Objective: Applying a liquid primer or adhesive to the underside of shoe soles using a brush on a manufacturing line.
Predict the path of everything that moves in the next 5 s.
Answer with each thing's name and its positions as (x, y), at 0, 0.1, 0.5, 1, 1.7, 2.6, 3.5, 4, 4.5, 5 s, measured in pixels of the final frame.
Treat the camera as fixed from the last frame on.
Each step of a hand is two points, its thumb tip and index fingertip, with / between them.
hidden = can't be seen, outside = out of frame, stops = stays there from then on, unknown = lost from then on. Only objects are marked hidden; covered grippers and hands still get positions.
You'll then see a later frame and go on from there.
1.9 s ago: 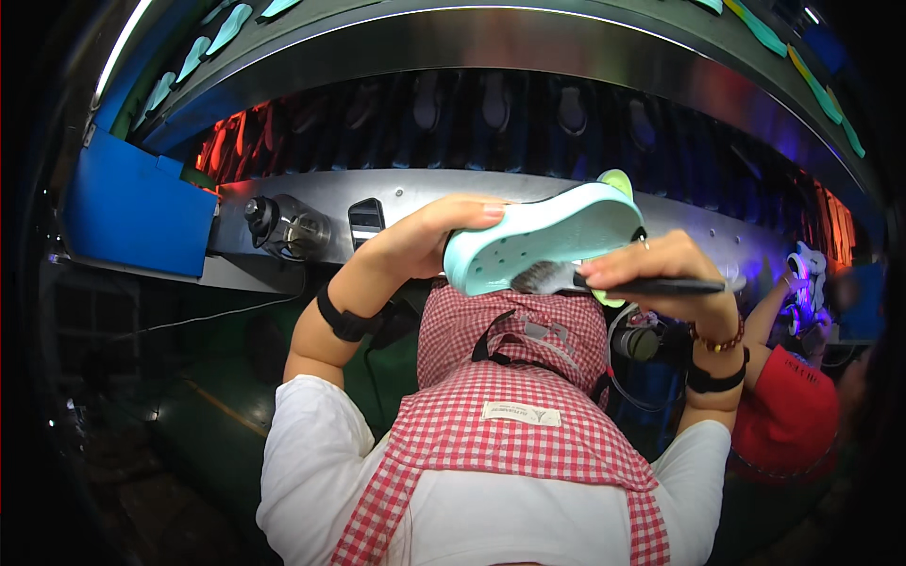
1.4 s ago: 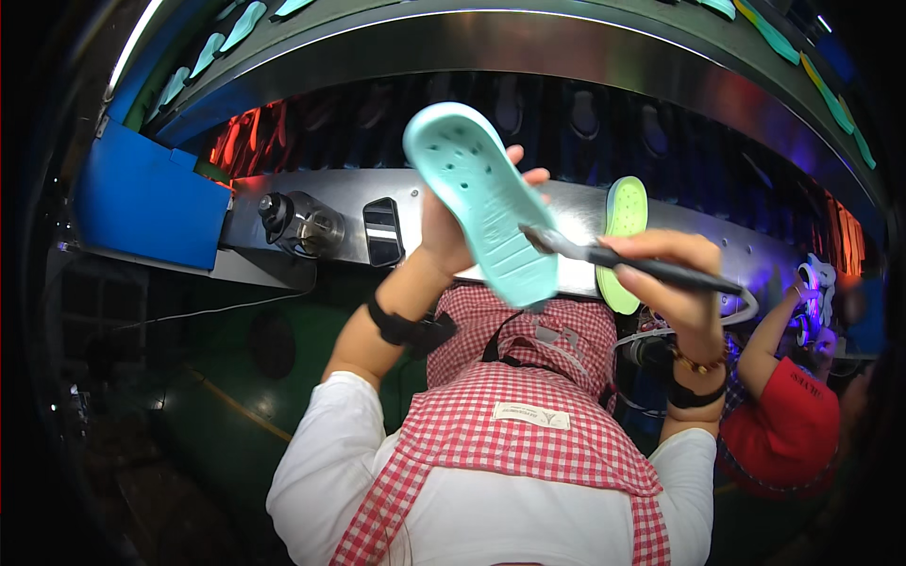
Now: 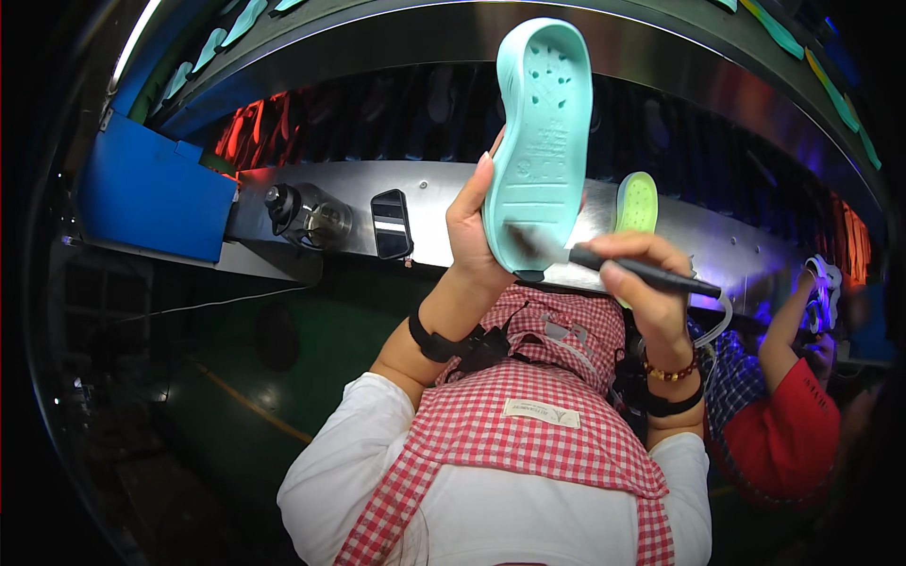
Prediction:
black-handled brush: (609, 263) (602, 270) (613, 262) (636, 297) (624, 246) (695, 247) (660, 237) (593, 251) (621, 286) (631, 310)
mint-blue shoe sole: (541, 146) (549, 142) (564, 126) (583, 237) (585, 205) outside stops
mint-blue shoe sole: hidden hidden hidden hidden hidden outside (528, 221) (560, 222) (561, 231) (514, 178)
left hand: (489, 154)/(535, 126) (476, 148)/(542, 128) (471, 130)/(542, 118) (554, 195)/(586, 212) (543, 184)/(583, 196) outside (507, 200)/(554, 202) (512, 185)/(576, 188) (508, 177)/(591, 184) (425, 158)/(534, 123)
right hand: (600, 272)/(592, 246) (590, 278)/(581, 257) (602, 279)/(596, 255) (623, 316)/(602, 303) (616, 255)/(604, 236) (702, 257)/(696, 230) (658, 236)/(653, 222) (581, 252)/(583, 240) (606, 299)/(599, 278) (618, 323)/(612, 310)

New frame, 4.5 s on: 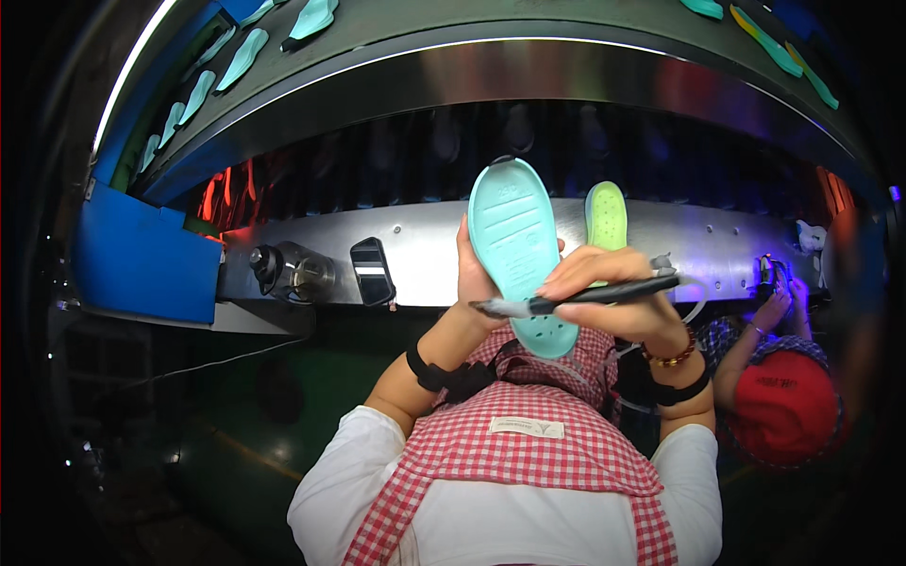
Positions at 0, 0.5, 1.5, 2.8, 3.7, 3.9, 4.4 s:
black-handled brush: (576, 297) (589, 318) (589, 302) (631, 310) (609, 296) (621, 284) (597, 280)
mint-blue shoe sole: (520, 255) (465, 216) (537, 189) (524, 239) (505, 209) (499, 198) (531, 161)
left hand: (463, 214)/(539, 207) (384, 211)/(475, 163) (477, 211)/(532, 202) (440, 195)/(525, 194) (424, 190)/(516, 165) (412, 176)/(511, 147) (469, 185)/(532, 159)
right hand: (564, 311)/(554, 294) (580, 331)/(569, 321) (579, 316)/(567, 296) (617, 321)/(609, 303) (598, 309)/(593, 291) (617, 308)/(608, 290) (591, 283)/(584, 259)

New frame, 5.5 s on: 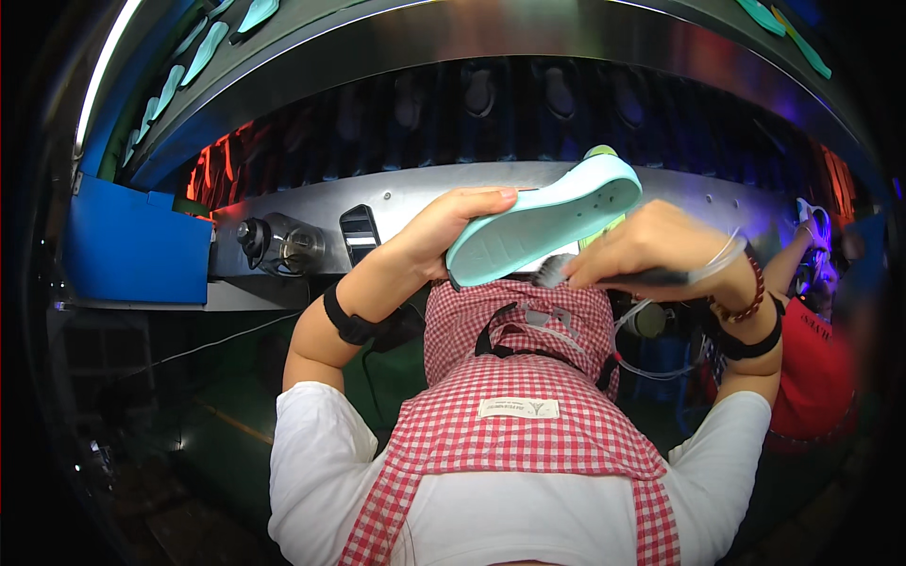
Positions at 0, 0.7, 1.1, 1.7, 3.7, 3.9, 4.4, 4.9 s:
black-handled brush: (620, 275) (626, 169) (658, 217) (659, 229) (607, 226) (609, 257) (596, 231) (642, 254)
mint-blue shoe sole: (545, 224) (538, 178) outside (219, 17) stops
mint-blue shoe sole: hidden outside outside outside (469, 166) (447, 150) (531, 126) (545, 200)
left hand: (516, 190)/(545, 196) (495, 168)/(535, 166) outside outside (390, 156)/(478, 116) (361, 144)/(459, 99) (458, 149)/(519, 139) (516, 179)/(544, 205)
right hand: (610, 279)/(583, 268) (610, 170)/(605, 148) (665, 222)/(654, 200) (662, 230)/(654, 213) (592, 244)/(590, 217) (593, 272)/(578, 252) (587, 258)/(573, 233) (626, 280)/(606, 265)

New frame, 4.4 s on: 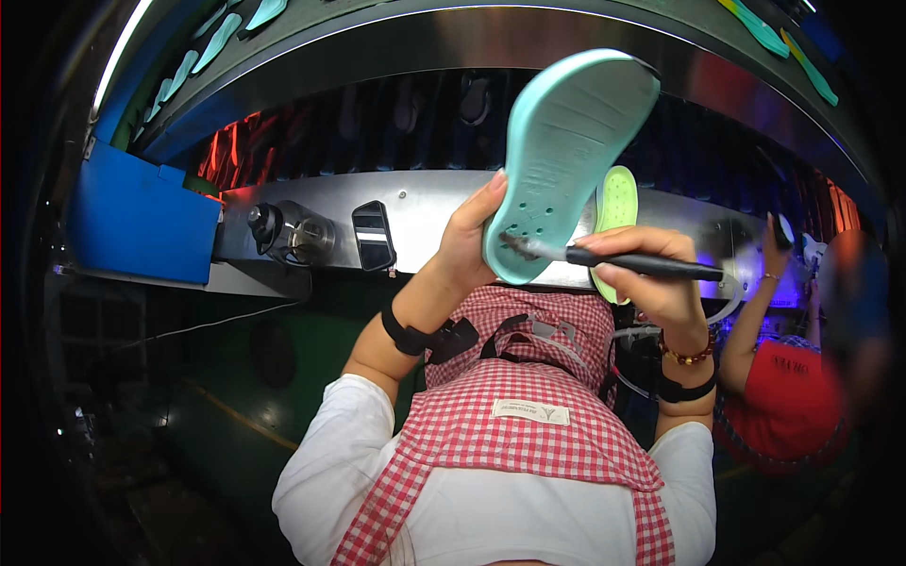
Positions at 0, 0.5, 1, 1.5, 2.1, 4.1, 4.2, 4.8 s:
black-handled brush: (609, 260) (647, 285) (637, 300) (592, 324) (619, 281) (651, 271) (646, 274) (662, 247)
mint-blue shoe sole: (565, 163) (570, 232) (530, 207) (508, 208) (489, 169) (552, 222) (552, 218) (537, 114)
left hand: (487, 168)/(545, 164) (540, 204)/(560, 228) (445, 145)/(512, 172) (444, 167)/(524, 160) (401, 136)/(508, 112) (530, 192)/(559, 201) (526, 190)/(556, 200) (477, 111)/(526, 104)
right hand: (598, 284)/(588, 261) (630, 307)/(616, 292) (626, 310)/(619, 288) (580, 317)/(572, 298) (599, 302)/(587, 279) (642, 283)/(625, 262) (641, 289)/(622, 266) (667, 263)/(658, 238)

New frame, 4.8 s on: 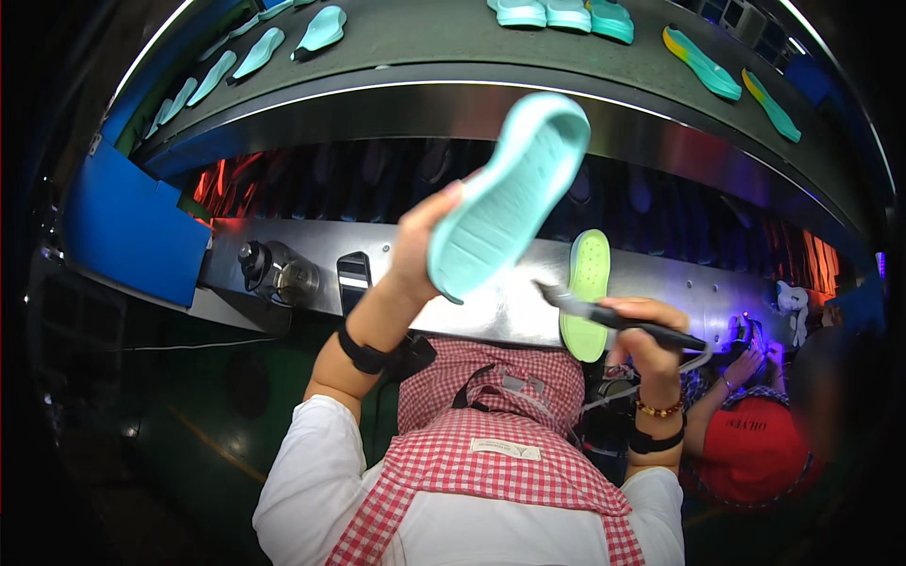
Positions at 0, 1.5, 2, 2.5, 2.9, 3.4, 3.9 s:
black-handled brush: (620, 318) (636, 324) (575, 276) (584, 300) (592, 349) (595, 349) (586, 333)
mint-blue shoe sole: (510, 195) (328, 39) stops
mint-blue shoe sole: (518, 11) (506, 247) (544, 309) (539, 311) (506, 269) (493, 247) (560, 260)
left hand: (457, 187)/(503, 179) (464, 239)/(529, 241) (500, 263)/(552, 262) (492, 257)/(558, 263) (440, 235)/(530, 231) (406, 214)/(511, 192) (498, 257)/(541, 253)
right hand: (624, 333)/(617, 310) (637, 331)/(638, 312) (559, 277)/(557, 263) (570, 306)/(566, 289) (574, 361)/(565, 347) (594, 357)/(588, 337) (577, 344)/(570, 325)

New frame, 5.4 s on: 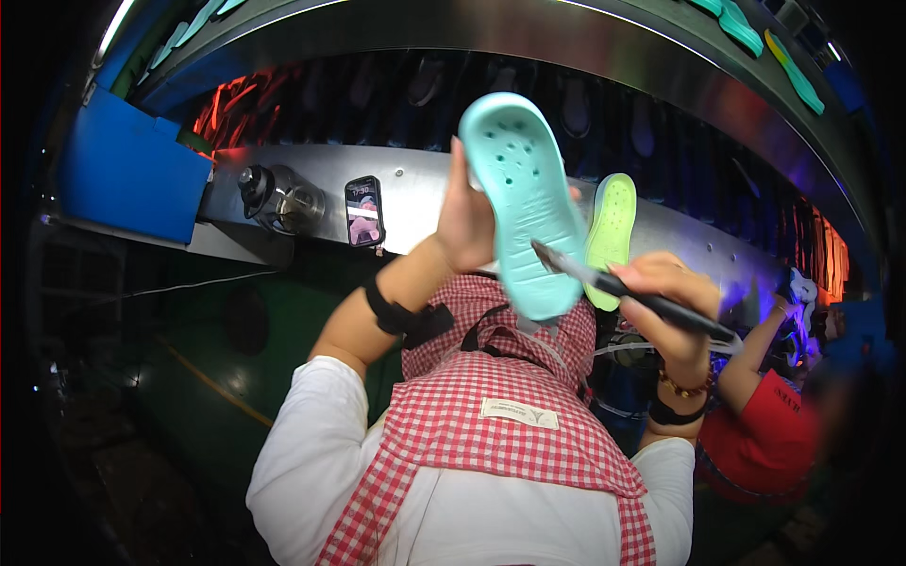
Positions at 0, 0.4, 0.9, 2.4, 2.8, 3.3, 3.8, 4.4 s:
black-handled brush: (633, 291) (589, 331) (592, 316) (614, 310) (611, 329) (615, 270) (661, 284) (683, 277)
mint-blue shoe sole: (524, 205) (512, 214) (521, 186) (583, 172) (567, 254) (579, 224) (571, 134) outside
left hand: (466, 151)/(554, 160) (447, 157)/(543, 166) (441, 142)/(543, 139) (515, 138)/(572, 157) (558, 217)/(578, 222) (538, 190)/(578, 200) (518, 109)/(559, 102) outside
right hand: (621, 302)/(620, 278) (582, 329)/(574, 310) (585, 323)/(578, 302) (593, 336)/(588, 315) (614, 334)/(593, 327) (615, 280)/(602, 256) (667, 289)/(659, 265) (689, 279)/(681, 261)

